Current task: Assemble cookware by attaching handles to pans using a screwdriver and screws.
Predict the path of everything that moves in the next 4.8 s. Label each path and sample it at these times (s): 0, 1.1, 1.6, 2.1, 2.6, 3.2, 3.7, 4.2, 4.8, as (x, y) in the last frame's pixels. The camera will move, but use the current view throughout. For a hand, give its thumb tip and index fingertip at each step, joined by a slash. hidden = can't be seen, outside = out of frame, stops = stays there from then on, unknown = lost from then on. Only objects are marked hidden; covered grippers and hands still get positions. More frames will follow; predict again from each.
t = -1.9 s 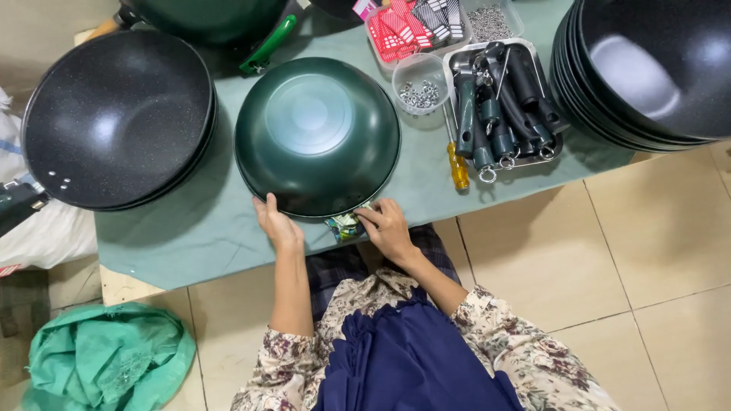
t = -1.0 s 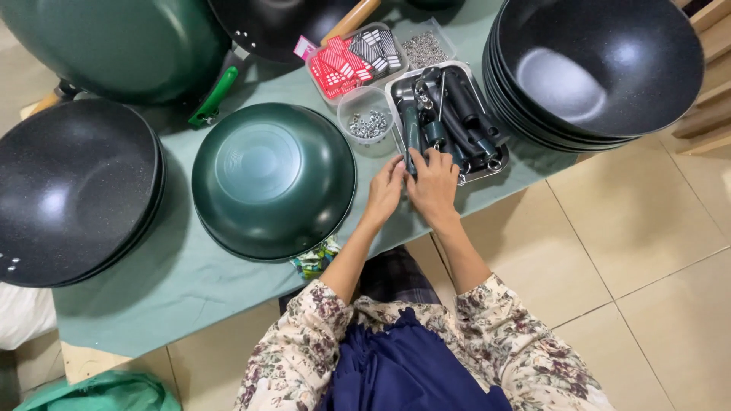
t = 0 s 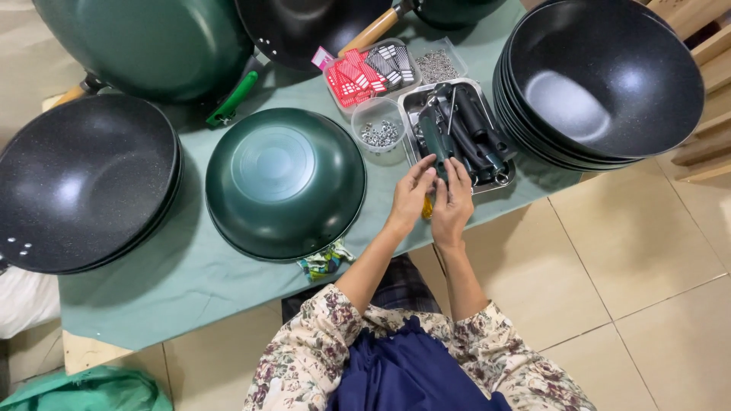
black pan handle with metal bracket: (434, 143) (259, 178) (249, 162) (256, 162) (243, 157) stops
left hand: (432, 169)/(435, 155) (276, 196)/(259, 183) (269, 178)/(264, 173) (262, 173)/(247, 164) (339, 119)/(341, 113) (343, 118)/(339, 118) (349, 119)/(346, 118) stops
right hand: (441, 180)/(447, 161) (295, 229)/(270, 222) (273, 216)/(255, 214) (284, 211)/(273, 201) (368, 123)/(369, 121) (356, 118)/(358, 123) (364, 117)/(372, 118) (378, 121)/(368, 115) (380, 112)/(374, 105)

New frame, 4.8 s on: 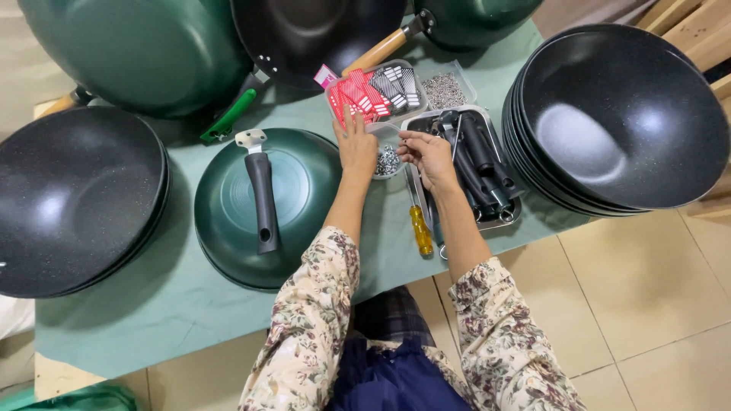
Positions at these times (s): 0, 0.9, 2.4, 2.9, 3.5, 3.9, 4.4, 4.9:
dark green pan: (276, 208) (276, 208) (293, 188) (284, 207) (290, 206) (295, 204) (287, 213) (289, 214)
black pan handle with metal bracket: (263, 192) (263, 192) (369, 269) (368, 339) (333, 354) (341, 346) (331, 353) (333, 350)
small silver screw with nut: (405, 142) (376, 176) hidden hidden hidden hidden hidden hidden
left hand: (375, 142)/(370, 139) (375, 183)/(368, 179) (287, 264)/(284, 264) (290, 270)/(302, 283) (312, 264)/(327, 270) (326, 266)/(323, 255) (327, 268)/(315, 253) (328, 270)/(314, 254)
right hand: (407, 141)/(401, 133) (382, 161)/(363, 161) (388, 284)/(391, 256) (394, 361)/(393, 315) (364, 372)/(361, 321) (352, 378)/(347, 318) (356, 375)/(351, 316) (362, 374)/(357, 318)

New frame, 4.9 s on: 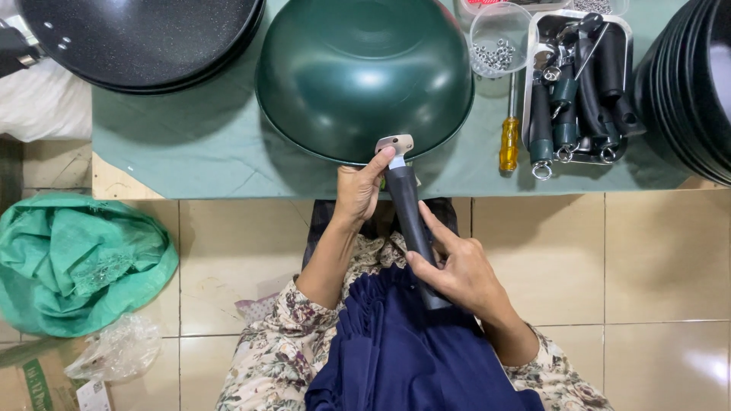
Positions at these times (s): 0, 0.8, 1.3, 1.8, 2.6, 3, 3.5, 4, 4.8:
dark green pan: (364, 76) (364, 78) (363, 77) (364, 72) (362, 67) stops
small silver screw with nut: hidden hidden hidden (447, 183) (434, 165) hidden hidden hidden hidden
left hand: (394, 151)/(382, 130) (391, 146)/(377, 129) (396, 146)/(377, 129) (388, 144)/(369, 128) (383, 139)/(365, 123) (384, 134)/(365, 118) (381, 125)/(363, 111) (381, 127)/(364, 112) (380, 135)/(362, 119)
right hand: (411, 258)/(418, 205) (407, 255)/(415, 203) (410, 250)/(414, 204) (452, 195)/(443, 161) (437, 169)/(427, 153) (402, 141)/(398, 124) (386, 121)/(381, 104) (392, 125)/(388, 109) (389, 128)/(386, 115)

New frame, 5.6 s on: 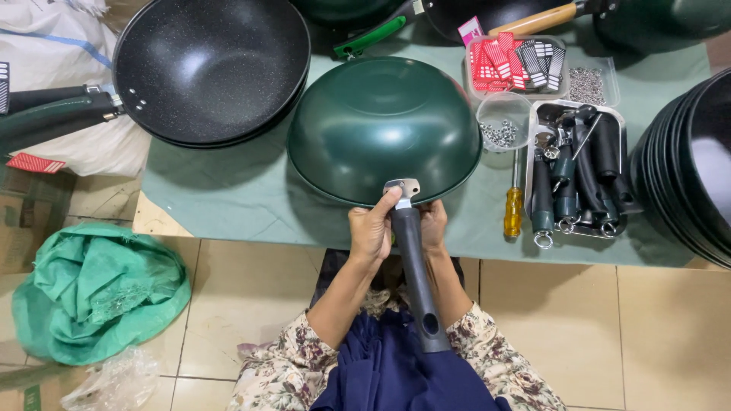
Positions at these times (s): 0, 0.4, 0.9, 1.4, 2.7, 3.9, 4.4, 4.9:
dark green pan: (384, 132) (388, 129) (395, 129) (393, 131) stops
black pan handle with metal bracket: (413, 263) (416, 255) (424, 253) (431, 255) (437, 267) stops
small silver screw with nut: (411, 188) (416, 184) (425, 182) (422, 188) (426, 198) (427, 198) (432, 196) (432, 194)
left hand: (398, 197)/(386, 186) (404, 190)/(393, 179) (412, 191)/(402, 180) (413, 188)/(403, 179) (417, 197)/(410, 181) (415, 200)/(410, 187) (413, 198)/(407, 185) (412, 198)/(406, 183)
right hand: (419, 197)/(411, 189) (437, 203)/(431, 196) (481, 204)/(482, 194) (427, 181)/(418, 172) (427, 192)/(425, 192) (431, 192)/(426, 194) (450, 197)/(436, 204) (459, 194)/(431, 182)

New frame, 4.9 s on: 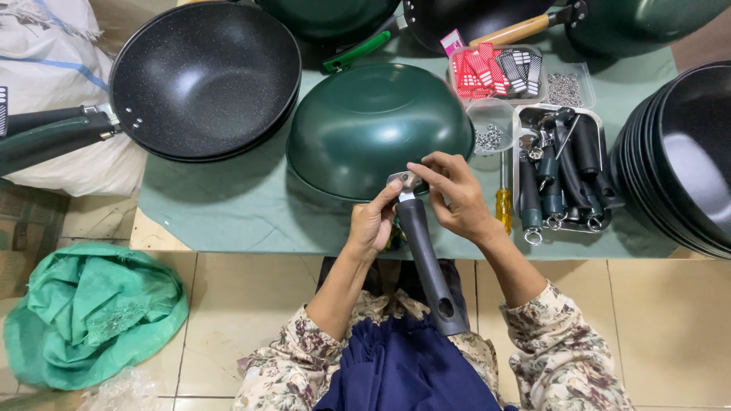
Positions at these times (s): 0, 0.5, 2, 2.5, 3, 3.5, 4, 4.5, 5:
black pan handle with metal bracket: (423, 251) (422, 250) (427, 255) (427, 256) (428, 256) (429, 256) (428, 255) (424, 254) (404, 260)
left hand: (397, 191)/(391, 177) (397, 189)/(389, 174) (400, 193)/(394, 182) (401, 193)/(397, 184) (403, 193)/(397, 182) (402, 192)/(398, 184) (401, 192)/(396, 184) (399, 192)/(394, 183) (388, 198)/(386, 193)
right hand: (438, 178)/(410, 167) (439, 181)/(411, 186) (405, 180)/(404, 181) (410, 180)/(406, 183) (412, 179)/(416, 183) (409, 179)/(418, 184) (408, 182)/(414, 184) (407, 181)/(417, 188) (394, 197)/(398, 198)

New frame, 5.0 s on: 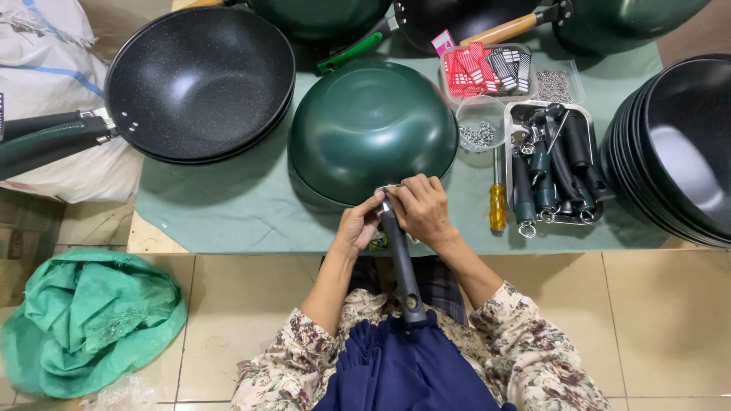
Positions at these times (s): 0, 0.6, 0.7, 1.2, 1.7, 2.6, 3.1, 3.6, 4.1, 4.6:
dark green pan: (373, 134) (362, 134) (362, 132) (358, 132) stops
black pan handle with metal bracket: (400, 253) (380, 251) (381, 248) (382, 259) (382, 259) (382, 259) (382, 259) (382, 259) (382, 259) (374, 258)
small silver screw: hidden hidden hidden hidden hidden hidden (478, 114) (419, 188) (396, 216) (396, 218)
left hand: (384, 194)/(381, 190) (375, 197)/(366, 189) (371, 196)/(361, 189) (368, 196)/(367, 175) (463, 109)/(458, 110) (453, 106)/(447, 103) (465, 117)/(464, 118) (414, 189)/(414, 185) (346, 220)/(349, 221) (363, 208)/(342, 208)
right hand: (388, 191)/(392, 192) (375, 197)/(381, 196) (377, 195)/(381, 194) (416, 166)/(417, 162) (469, 120)/(466, 120) (463, 117)/(467, 116) (485, 120)/(480, 110) (426, 187)/(424, 182) (397, 217)/(396, 215) (399, 218)/(396, 217)

